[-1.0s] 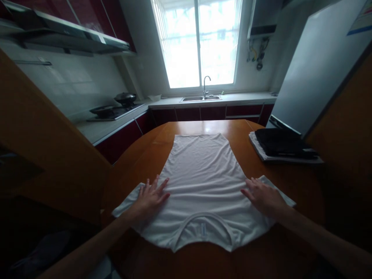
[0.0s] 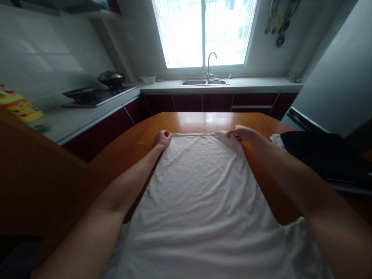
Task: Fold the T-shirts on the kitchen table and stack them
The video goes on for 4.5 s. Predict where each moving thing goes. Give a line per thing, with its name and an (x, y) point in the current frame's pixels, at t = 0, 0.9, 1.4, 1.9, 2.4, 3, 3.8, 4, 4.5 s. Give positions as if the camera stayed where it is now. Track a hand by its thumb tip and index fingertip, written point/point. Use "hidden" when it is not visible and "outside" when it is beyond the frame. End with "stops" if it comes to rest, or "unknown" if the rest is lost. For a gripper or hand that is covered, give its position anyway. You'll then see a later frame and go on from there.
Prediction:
white T-shirt: (202, 194) (203, 189) (204, 184) (204, 177) (204, 186) (203, 190) stops
left hand: (172, 135)/(169, 133) (171, 131)/(169, 129) (185, 136)/(181, 130) (196, 142)/(195, 133) (180, 195)/(182, 177) (169, 203)/(169, 184) (204, 250)/(205, 206) (202, 232)/(205, 203) (200, 222)/(203, 197)
right hand: (225, 136)/(228, 134) (234, 129)/(235, 125) (225, 134)/(230, 129) (218, 139)/(221, 132) (239, 194)/(240, 174) (250, 200)/(251, 182) (209, 244)/(209, 208) (223, 205)/(224, 182) (242, 181)/(248, 169)

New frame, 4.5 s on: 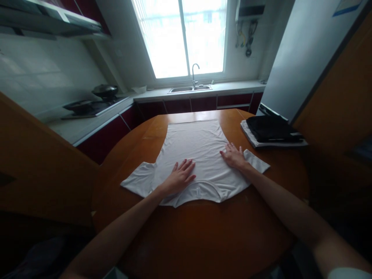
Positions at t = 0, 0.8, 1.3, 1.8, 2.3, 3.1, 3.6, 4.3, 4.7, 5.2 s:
left hand: (195, 176)/(196, 164) (194, 177)/(193, 164) (190, 173)/(190, 161) (139, 174)/(136, 171) (137, 181)/(135, 179) (159, 165)/(161, 158) (171, 162)/(171, 157) (172, 162)/(174, 155) (167, 161)/(167, 161) (168, 160)/(170, 158)
right hand: (221, 151)/(225, 145) (203, 175)/(201, 163) (205, 174)/(203, 165) (206, 172)/(204, 165) (207, 172)/(204, 165) (205, 173)/(202, 167) (206, 173)/(202, 167) (207, 172)/(203, 166) (203, 176)/(199, 172) (203, 178)/(198, 174)

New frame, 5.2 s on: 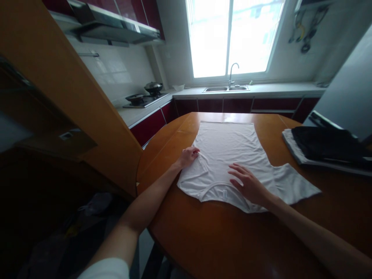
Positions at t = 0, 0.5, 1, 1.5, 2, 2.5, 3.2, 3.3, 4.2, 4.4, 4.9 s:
left hand: (198, 154)/(200, 152) (197, 155)/(197, 155) (198, 154)/(199, 154) (208, 161)/(206, 152) (185, 150)/(190, 151) (189, 154)/(188, 155) (197, 153)/(201, 152) (197, 154)/(199, 154) (203, 158)/(204, 152) stops
right hand: (231, 180)/(226, 174) (205, 185)/(204, 182) (206, 188)/(204, 182) (208, 181)/(205, 177) (207, 182)/(204, 175) (207, 183)/(204, 178) (207, 183)/(203, 177) (207, 183)/(203, 178) (207, 184)/(203, 177) (207, 184)/(204, 177) (205, 185)/(202, 182)

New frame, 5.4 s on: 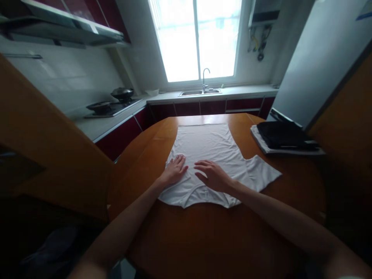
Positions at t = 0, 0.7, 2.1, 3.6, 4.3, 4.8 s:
left hand: (187, 166)/(186, 157) (185, 164)/(184, 156) (188, 163)/(188, 154) (231, 153)/(229, 154) (236, 168)/(236, 155) (185, 162)/(184, 155)
right hand: (195, 174)/(192, 170) (266, 165)/(269, 163) (247, 151)/(243, 151) (241, 153)/(240, 158) (241, 156)/(240, 156) (223, 167)/(229, 156)

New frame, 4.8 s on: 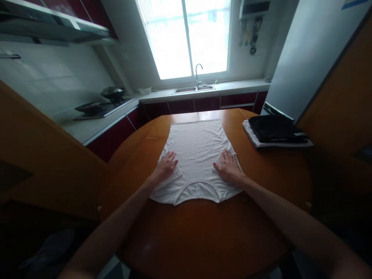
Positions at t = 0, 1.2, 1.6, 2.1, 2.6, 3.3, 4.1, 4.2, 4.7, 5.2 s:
left hand: (177, 161)/(176, 153) (184, 166)/(180, 155) (185, 168)/(183, 158) (185, 167)/(183, 157) (181, 164)/(177, 156) unknown

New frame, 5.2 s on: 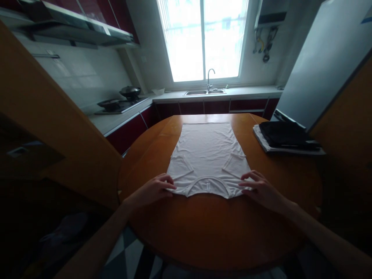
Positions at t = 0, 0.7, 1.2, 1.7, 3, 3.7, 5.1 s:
white T-shirt: (207, 156) (207, 156) (208, 156) (208, 170) (207, 154) stops
left hand: (174, 195)/(177, 192) (166, 189)/(171, 190) (165, 188)/(169, 189) (156, 208)/(159, 213) (175, 151)/(176, 151) (195, 157)/(194, 150) (190, 156)/(186, 149)
right hand: (243, 189)/(238, 188) (251, 190)/(246, 191) (255, 188)/(251, 189) (269, 206)/(265, 209) (240, 148)/(240, 149) (224, 150)/(223, 145) (227, 152)/(231, 145)

